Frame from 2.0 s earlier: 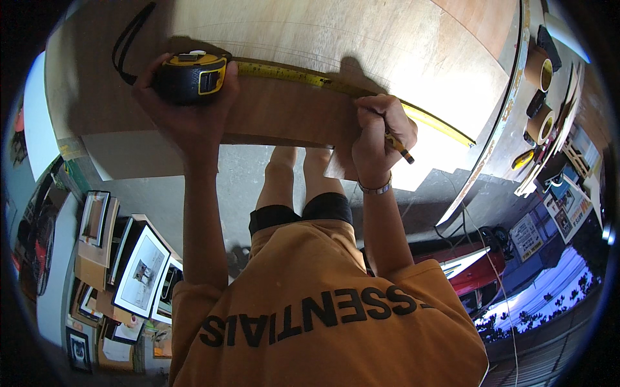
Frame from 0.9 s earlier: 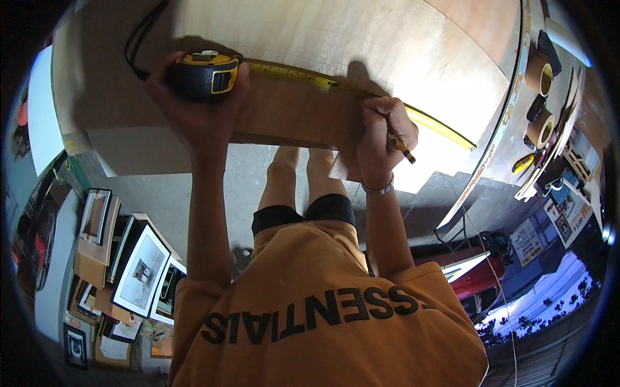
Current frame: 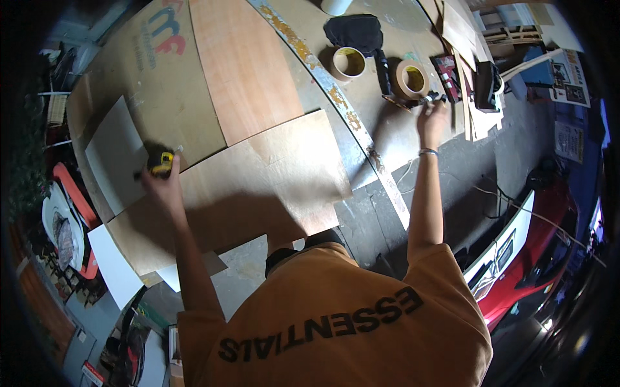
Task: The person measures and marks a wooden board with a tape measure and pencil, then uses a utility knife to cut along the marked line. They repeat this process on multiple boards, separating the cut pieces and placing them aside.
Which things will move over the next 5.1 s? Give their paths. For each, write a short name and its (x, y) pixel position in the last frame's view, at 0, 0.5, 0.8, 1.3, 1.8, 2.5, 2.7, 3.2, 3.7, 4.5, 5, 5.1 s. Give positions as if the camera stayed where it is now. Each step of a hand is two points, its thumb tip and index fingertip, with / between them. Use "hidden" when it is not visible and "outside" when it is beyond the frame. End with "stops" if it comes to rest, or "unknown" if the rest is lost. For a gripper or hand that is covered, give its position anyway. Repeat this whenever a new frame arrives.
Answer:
yellow and black tape measure: (163, 164) (170, 120) stops
yellow utility knife: (433, 99) (430, 157) (396, 184) (318, 251) (298, 256) (298, 257) (297, 257) (298, 257) (320, 252) (296, 173) (286, 173) (294, 228)
long rusty metal straightedge: (337, 99) (337, 99) (332, 82) (269, 133) (264, 165) (264, 170) (264, 170) (264, 170) (265, 170) (257, 139) (258, 144) (260, 153)
long pale plywood board: (242, 189) (242, 189) (238, 195) (252, 175) stops
left hand: (176, 157)/(152, 161) (206, 160)/(195, 154) (209, 160)/(200, 160) (243, 144)/(229, 129) (272, 188)/(254, 141) (271, 190)/(252, 139) unknown
right hand: (423, 104)/(436, 104) (423, 156)/(425, 150) (396, 190)/(399, 180) (312, 248)/(323, 241) (290, 256)/(303, 244) (295, 255)/(303, 242) (296, 256)/(303, 243) (295, 257)/(302, 242) (308, 253)/(323, 245) (298, 180)/(302, 164) (285, 178)/(293, 168) (293, 230)/(303, 221)

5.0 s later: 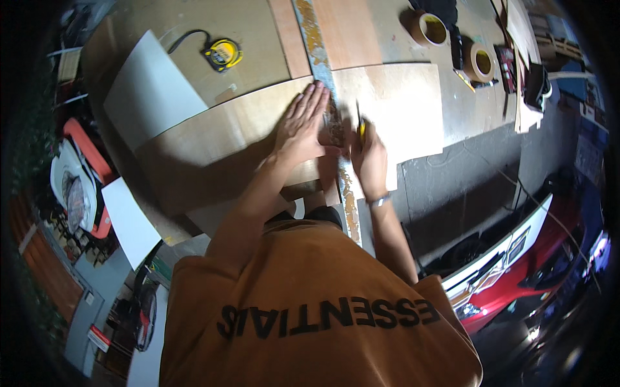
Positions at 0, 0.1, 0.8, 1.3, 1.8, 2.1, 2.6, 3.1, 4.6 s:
yellow utility knife: (362, 128) (355, 189) (349, 205) (354, 98) (337, 82) (342, 108) (358, 190) (337, 80) (341, 100)
long rusty metal straightedge: (327, 92) (327, 102) (328, 113) (329, 98) (331, 103) (331, 98) (333, 107) stops
right hand: (353, 133)/(361, 124) (349, 189)/(360, 181) (339, 207)/(354, 192) (353, 116)/(359, 99) (337, 88)/(339, 79) (342, 114)/(344, 104) (362, 197)/(365, 180) (338, 88)/(339, 75) (343, 110)/(342, 97)

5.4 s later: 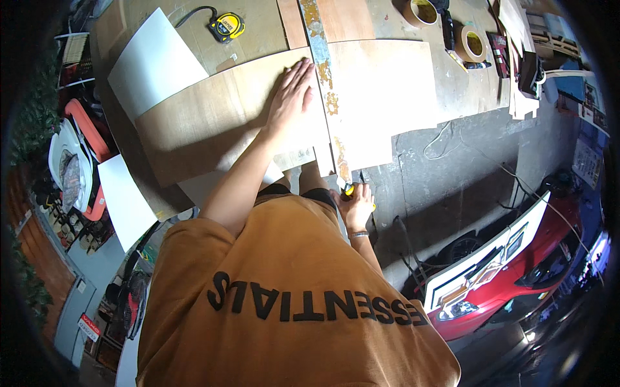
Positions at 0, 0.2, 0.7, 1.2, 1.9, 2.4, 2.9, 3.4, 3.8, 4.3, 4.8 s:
yellow utility knife: (350, 191) (377, 187) (452, 161) (382, 109) (339, 53) (339, 52) (351, 121) (363, 99) (339, 53) (344, 74) (358, 153)
long rusty metal straightedge: (325, 77) (349, 73) (414, 66) stops
left hand: (315, 92)/(313, 65) (311, 89)/(310, 69) (311, 90)/(310, 70) (315, 92)/(315, 70) (322, 94)/(317, 76) (323, 93)/(321, 72) (321, 90)/(318, 67) (321, 91)/(317, 68) (321, 93)/(317, 78) (320, 90)/(318, 68) (321, 91)/(317, 66)
right hand: (337, 190)/(354, 186) (363, 187)/(377, 182) (442, 158)/(451, 154) (375, 104)/(378, 90) (339, 57)/(345, 64) (339, 59)/(344, 63) (349, 127)/(356, 133) (357, 105)/(362, 112) (338, 56)/(344, 63) (346, 87)/(350, 92) (356, 145)/(362, 152)

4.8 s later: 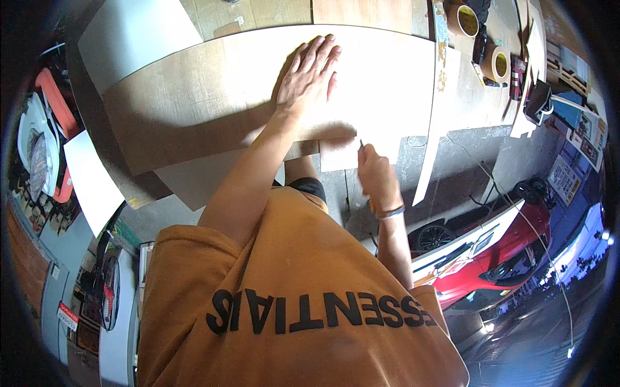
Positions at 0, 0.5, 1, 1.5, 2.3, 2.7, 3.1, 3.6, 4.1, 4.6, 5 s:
yellow pencil: (478, 75) (478, 75) (478, 75) (478, 75) (478, 75) (478, 75) (478, 75) (478, 75) (478, 75) (478, 75) (490, 144)
yellow utility knife: (363, 150) (362, 34) (362, 34) (359, 151) (375, 150) (372, 194) (442, 200) (500, 102) (457, 88) (459, 93) (459, 93)
long pale plywood board: (286, 84) (286, 84) (286, 84) (286, 84) (226, 86) (232, 77) (232, 77) (234, 76) (284, 79) (291, 91) (291, 91)
small plywood piece: hidden hidden hidden (402, 85) (402, 91) (399, 124) (484, 136) (500, 47) stops
left hand: (334, 75)/(335, 46) (337, 78)/(331, 60) (336, 74)/(338, 49) (334, 70)/(334, 43) (202, 147)/(203, 140) (235, 146)/(241, 142) (253, 141)/(257, 132) (253, 123)/(256, 123) (311, 133)/(306, 126) (268, 87)/(262, 86) outside
right hand: (363, 142)/(367, 149) (362, 38)/(366, 46) (366, 41)/(365, 48) (354, 151)/(358, 155) (384, 118)/(380, 125) (386, 158)/(382, 161) (450, 167)/(449, 167) (496, 82)/(486, 82) (458, 96)/(463, 87) (471, 84)/(470, 81) (480, 139)/(475, 134)

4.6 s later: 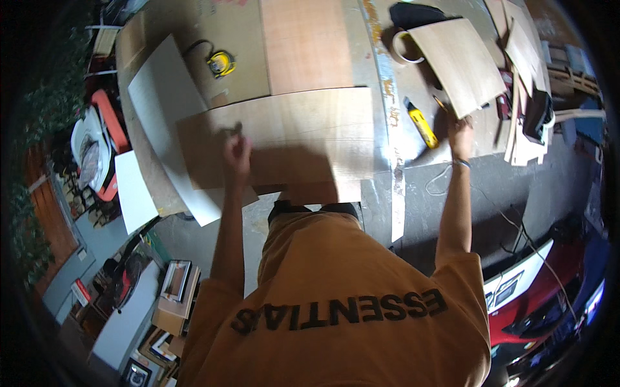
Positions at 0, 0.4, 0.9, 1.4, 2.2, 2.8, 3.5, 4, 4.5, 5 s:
yellow and black tape measure: (221, 64) (225, 61) (244, 141) (197, 127) (199, 129) (201, 130) (201, 130) (201, 129) (205, 134) (208, 163)
yellow pencil: (440, 104) (441, 170) (277, 141) (391, 97) (261, 109) (252, 119) (251, 119) (255, 121) (273, 136) (269, 169)
left hand: (247, 139)/(246, 138) (237, 68)/(218, 46) (271, 141)/(238, 126) (218, 122)/(190, 122) (219, 121)/(194, 125) (225, 125)/(194, 128) (224, 125)/(195, 127) (224, 125)/(194, 126) (225, 133)/(199, 132) (227, 157)/(200, 156)
right hand: (452, 114)/(453, 112) (453, 170)/(449, 166) (273, 144)/(273, 133) (395, 101)/(400, 93) (293, 111)/(293, 104) (281, 119)/(275, 117) (282, 118)/(277, 119) (284, 117)/(279, 119) (309, 125)/(310, 116) (286, 156)/(281, 158)

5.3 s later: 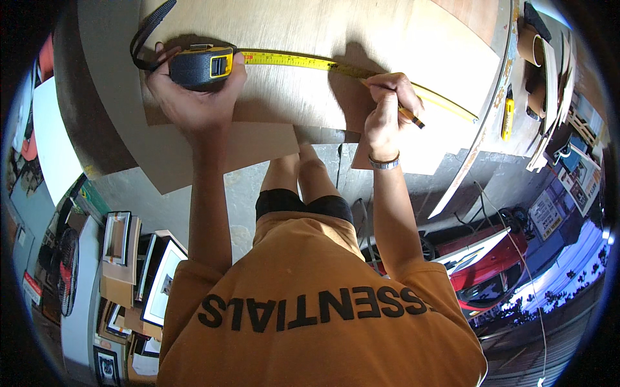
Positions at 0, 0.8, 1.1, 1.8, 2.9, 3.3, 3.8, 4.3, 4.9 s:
yellow and black tape measure: (201, 68) (203, 70) (203, 70) (200, 23) hidden hidden hidden hidden hidden
yellow pencil: (402, 110) (400, 111) (401, 112) (519, 119) (527, 113) stops
yellow utility knife: (509, 115) (509, 115) (509, 115) (509, 115) (473, 178) (388, 191) (349, 183) (341, 183) (345, 186)
long rusty metal straightedge: (503, 82) (503, 82) (503, 82) (503, 82) (514, 68) (437, 23) (401, 43) (367, 39) (393, 46)
long pale plywood board: (310, 48) (310, 48) (310, 48) (310, 48) (340, 58) (388, 47) (379, 48) stops
left hand: (244, 63)/(182, 55) (244, 62)/(180, 57) (246, 64)/(177, 58) (238, 16)/(176, 11) outside outside (391, 71)/(416, 3) unknown
right hand: (381, 86)/(369, 84) (377, 89)/(366, 90) (376, 91)/(365, 91) (509, 123)/(513, 128) (458, 176)/(468, 170) (370, 181)/(389, 178) (337, 174)/(359, 172) (329, 180)/(356, 166) (333, 180)/(358, 170)

